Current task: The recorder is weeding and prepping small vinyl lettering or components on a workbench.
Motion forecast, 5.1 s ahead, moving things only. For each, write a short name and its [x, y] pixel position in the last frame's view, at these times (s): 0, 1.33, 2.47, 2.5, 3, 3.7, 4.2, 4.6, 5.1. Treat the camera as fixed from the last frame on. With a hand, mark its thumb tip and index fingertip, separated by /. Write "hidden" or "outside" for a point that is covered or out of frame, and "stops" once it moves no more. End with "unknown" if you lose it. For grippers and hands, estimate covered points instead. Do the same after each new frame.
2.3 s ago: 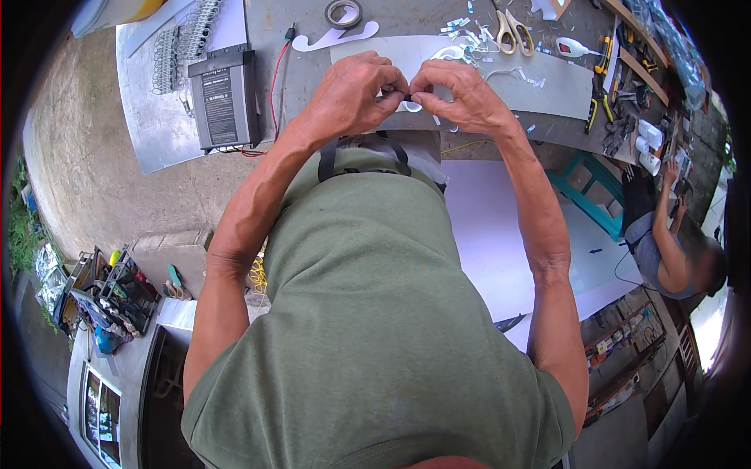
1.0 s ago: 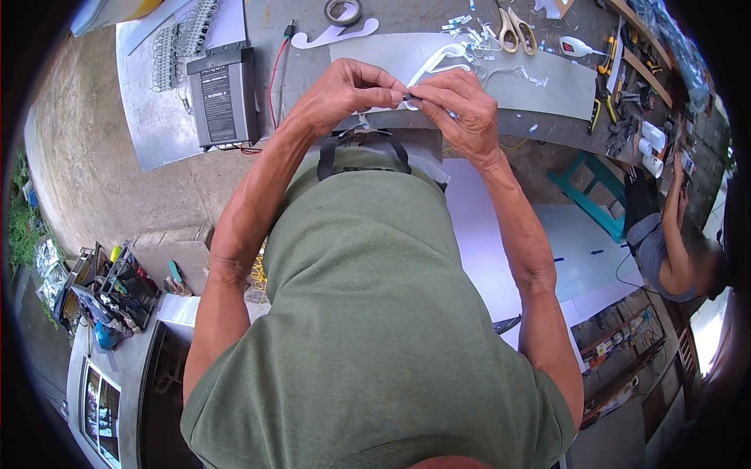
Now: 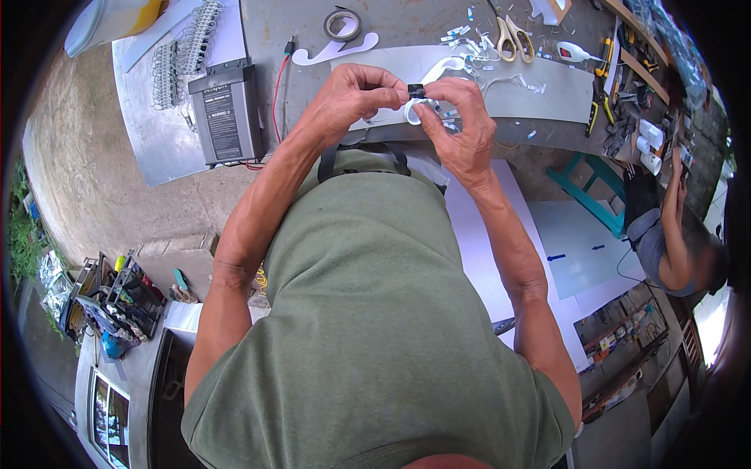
white wired LED module string: [415, 91] [415, 110] [420, 117] [419, 117] [418, 111] [417, 113] [417, 120] stops
left hand: [401, 99]/[402, 98] [403, 109]/[406, 105] [407, 116]/[410, 114] [407, 117]/[410, 115] [409, 116]/[416, 110] [406, 118]/[408, 115] [410, 121]/[407, 116] [414, 129]/[416, 123] [410, 125]/[407, 124]
right hand: [417, 108]/[431, 93] [421, 114]/[422, 109] [423, 124]/[423, 110] [424, 123]/[423, 111] [426, 118]/[428, 110] [422, 122]/[428, 110] [425, 125]/[425, 117] [423, 135]/[428, 125] [426, 125]/[428, 115]

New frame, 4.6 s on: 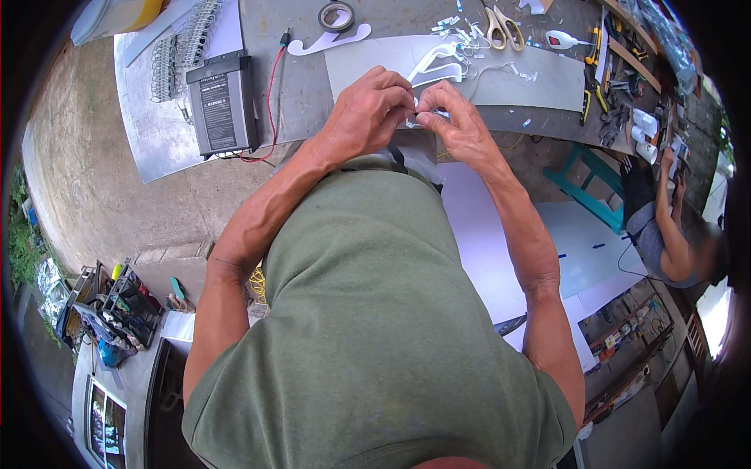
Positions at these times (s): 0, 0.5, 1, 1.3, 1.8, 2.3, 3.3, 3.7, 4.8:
white wired LED module string: [415, 111] [413, 108] [408, 110] [404, 110] [413, 111] [405, 101] [393, 10] [393, 10] [388, 29]
left hand: [408, 113]/[410, 106] [404, 110]/[401, 111] [403, 105]/[400, 110] [400, 108]/[399, 109] [408, 116]/[408, 105] [400, 92]/[391, 93] [332, 84]/[333, 77] [367, 57]/[368, 32] [328, 49]/[330, 39]
right hand: [418, 120]/[422, 111] [420, 108]/[422, 100] [413, 116]/[416, 107] [410, 117]/[413, 110] [415, 115]/[419, 114] [411, 103]/[406, 100] outside unknown

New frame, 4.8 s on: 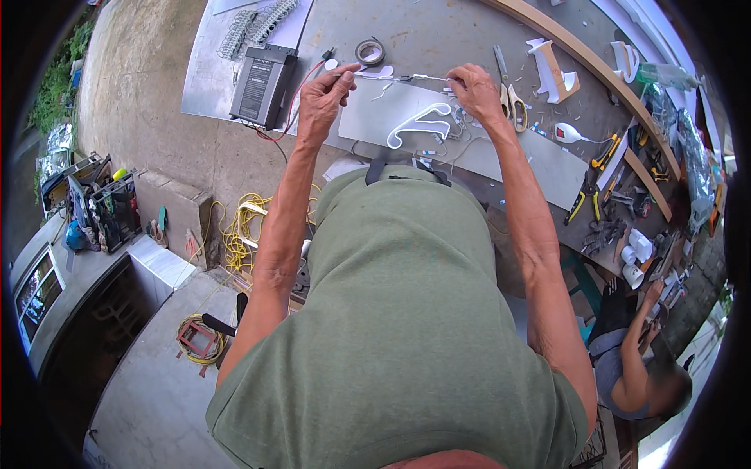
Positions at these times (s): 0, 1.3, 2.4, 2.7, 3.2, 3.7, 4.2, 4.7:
white wired LED module string: [407, 77] [410, 105] [384, 98] [390, 97] [391, 93] [381, 96] [373, 89] [365, 94]
left hand: [350, 76]/[357, 69] [330, 76]/[333, 70] [311, 88]/[313, 84] [313, 95]/[311, 90] [348, 89]/[345, 93] [367, 86]/[355, 91] [349, 71]/[344, 77] [343, 113]/[342, 112]
right hand: [451, 84]/[450, 77] [467, 119]/[461, 108] [436, 107]/[431, 93] [448, 82]/[443, 84] [426, 76]/[423, 65] [390, 107]/[386, 93] [393, 90]/[394, 84] [394, 88]/[392, 82]

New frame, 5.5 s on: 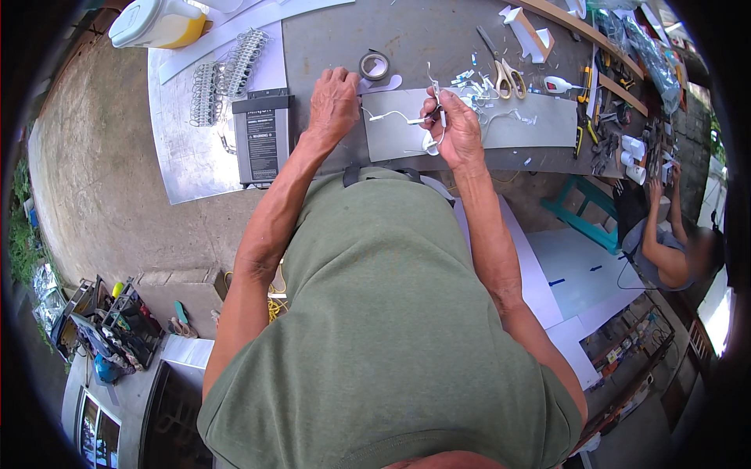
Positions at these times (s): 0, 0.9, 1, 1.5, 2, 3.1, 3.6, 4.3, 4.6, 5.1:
white wired LED module string: [422, 118] [423, 112] [422, 107] [404, 89] [397, 85] [397, 87] [397, 88] [409, 75] [395, 80] [393, 83]
flat white scroll-shaped letter cutout: [371, 87] [394, 79] [398, 82] [393, 67] stops
left hand: [354, 96]/[355, 86] [380, 77]/[364, 69] [387, 72]/[371, 70] [382, 91]/[375, 97] [368, 93]/[368, 87] [341, 99]/[348, 90] [364, 97]/[366, 86] [402, 96]/[411, 88] [392, 89]/[392, 79] [384, 86]/[387, 77]
right hand: [444, 94]/[431, 92] [442, 91]/[428, 87] [437, 87]/[425, 83] [416, 77]/[410, 75] [410, 71]/[411, 70] [414, 74]/[416, 72] [411, 75]/[414, 73] stops

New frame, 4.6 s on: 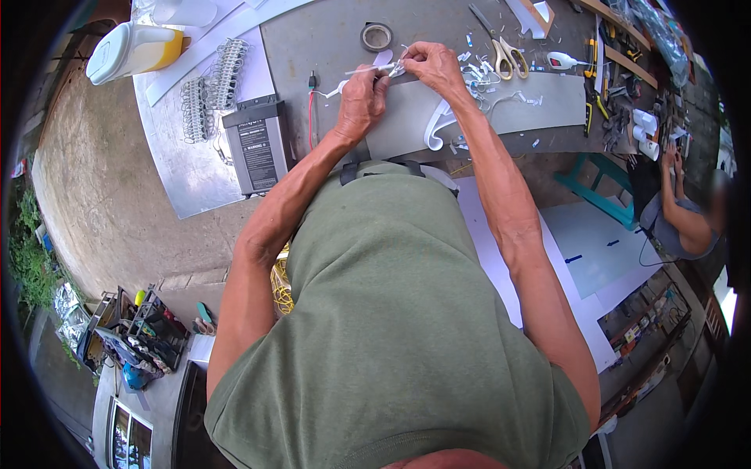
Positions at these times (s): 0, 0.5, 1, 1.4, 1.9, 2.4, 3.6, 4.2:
white wired LED module string: [387, 70] [386, 73] [386, 74] [384, 78] [378, 76] [370, 77] [372, 72] [360, 79]
left hand: [385, 80]/[383, 70] [376, 78]/[378, 68] [374, 86]/[372, 72] [370, 85]/[368, 76] [351, 79]/[360, 66] [338, 76]/[338, 62] [349, 66]/[342, 71] [365, 89]/[365, 88]

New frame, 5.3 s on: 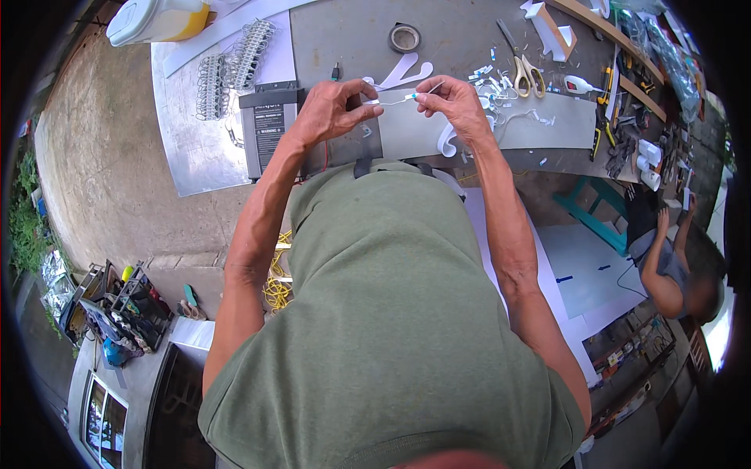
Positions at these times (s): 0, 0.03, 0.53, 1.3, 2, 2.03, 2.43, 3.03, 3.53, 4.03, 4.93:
white wired LED module string: [381, 102] [382, 102] [391, 85] [397, 82] [386, 53] [387, 53] [386, 51] [385, 51] [385, 52] [417, 79] [424, 72]
left hand: [377, 112]/[368, 100] [377, 111]/[369, 98] [383, 95]/[379, 85] [386, 94]/[389, 84] [411, 100]/[423, 78] [411, 100]/[423, 78] [412, 99]/[424, 78] [413, 98]/[422, 77] [412, 99]/[423, 78] [411, 89]/[415, 77] [420, 82]/[419, 76]
right hand: [418, 98]/[419, 94] [420, 97]/[420, 93] [430, 82]/[428, 80] [427, 66]/[432, 66] [433, 68]/[433, 68] stops

